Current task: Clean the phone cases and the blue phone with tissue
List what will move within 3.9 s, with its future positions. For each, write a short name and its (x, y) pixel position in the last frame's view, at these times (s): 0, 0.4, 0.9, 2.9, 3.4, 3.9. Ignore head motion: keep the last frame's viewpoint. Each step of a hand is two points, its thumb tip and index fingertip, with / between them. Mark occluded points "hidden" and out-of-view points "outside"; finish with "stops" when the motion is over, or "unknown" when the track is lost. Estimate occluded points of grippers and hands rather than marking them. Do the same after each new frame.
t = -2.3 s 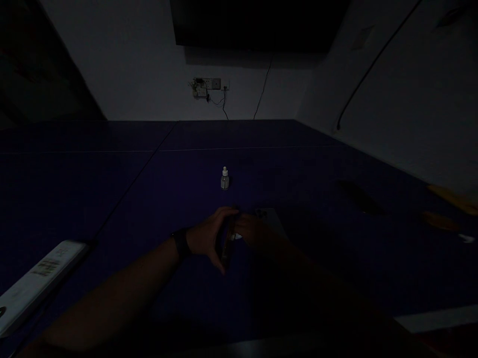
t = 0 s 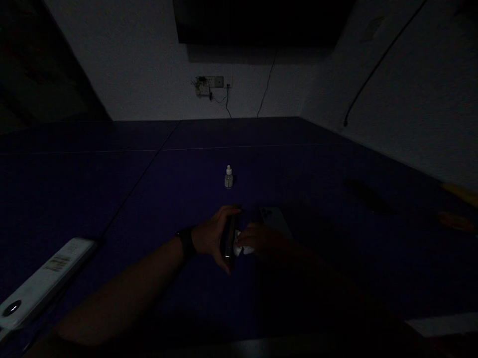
patterned phone case: (231, 239) (231, 237) (231, 237) (236, 222) (236, 215) (233, 219)
white tissue: (243, 246) (239, 264) (239, 265) hidden (249, 241) (256, 207)
left hand: (224, 283)/(241, 212) (225, 282)/(241, 211) (225, 281)/(241, 211) (240, 252)/(242, 221) (242, 247)/(240, 217) (244, 234)/(219, 202)
right hand: (245, 248)/(234, 253) (235, 257)/(228, 263) (232, 260)/(229, 263) unknown

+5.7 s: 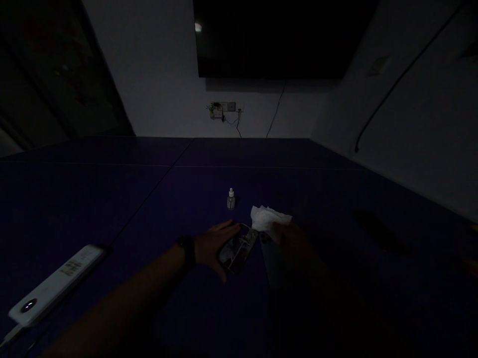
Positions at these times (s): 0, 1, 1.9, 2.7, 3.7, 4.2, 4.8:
patterned phone case: (238, 249) (222, 252) (218, 250) stops
white tissue: (267, 220) (255, 228) (236, 251) (237, 253) (217, 254) (204, 252) (226, 249)
left hand: (225, 290)/(241, 231) (218, 284)/(220, 242) (208, 276)/(215, 241) (207, 271)/(214, 231) (201, 271)/(209, 239) (201, 268)/(209, 233) (200, 272)/(209, 239)
right hand: (269, 226)/(265, 223) (256, 233)/(256, 229) (249, 265)/(229, 260) (248, 264)/(229, 258) (235, 266)/(213, 261) (220, 266)/(199, 260) (241, 259)/(223, 255)

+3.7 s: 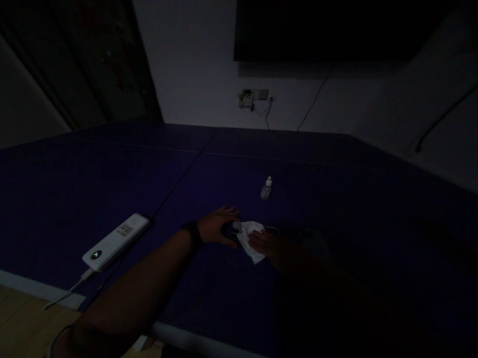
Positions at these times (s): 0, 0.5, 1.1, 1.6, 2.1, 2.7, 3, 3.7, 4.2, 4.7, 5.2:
white tissue: (252, 241) (240, 237) (261, 237) (242, 232) (269, 230) (240, 225) (259, 225) (267, 235) (273, 245) (267, 244) (259, 244)
right hand: (272, 255)/(248, 246) (256, 252)/(235, 243) (277, 249)/(258, 242) (258, 244)/(236, 238) (287, 240)/(267, 233) (249, 237)/(232, 227) (274, 235)/(256, 227) unknown

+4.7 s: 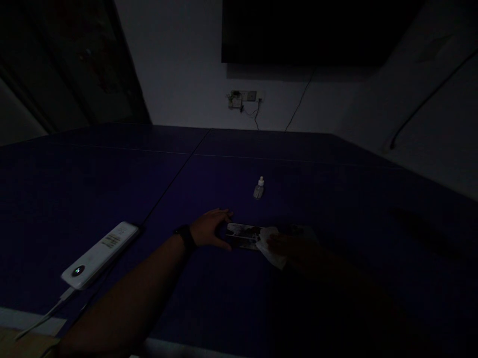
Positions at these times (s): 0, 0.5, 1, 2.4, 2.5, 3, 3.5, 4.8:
white tissue: (261, 245) (254, 245) (265, 245) (274, 247) (269, 248) (262, 246) (256, 242) (239, 238)

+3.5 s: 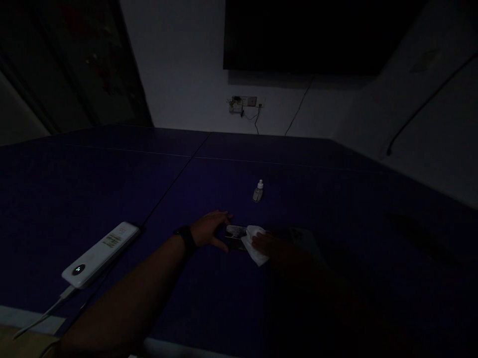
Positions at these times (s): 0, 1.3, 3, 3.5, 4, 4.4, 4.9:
white tissue: (255, 244) (238, 239) (249, 242) (255, 243) (260, 244) (241, 242) (279, 248)
right hand: (272, 257)/(251, 246) (246, 252)/(231, 245) (255, 254)/(239, 245) unknown

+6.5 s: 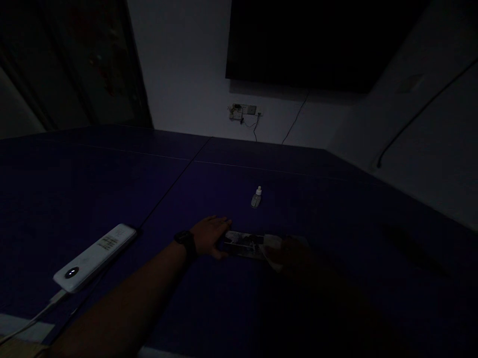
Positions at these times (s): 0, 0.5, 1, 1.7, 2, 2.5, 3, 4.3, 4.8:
white tissue: (273, 251) (272, 253) (274, 253) (259, 250) (270, 253) (268, 255) (262, 253) (268, 253) (234, 243)
right hand: (276, 264)/(262, 252) (277, 265)/(262, 253) (279, 264)/(263, 253) (271, 263)/(254, 252) (279, 267)/(260, 254) (279, 274)/(262, 256) (268, 267)/(260, 254) (275, 257)/(263, 253) (238, 257)/(226, 247)

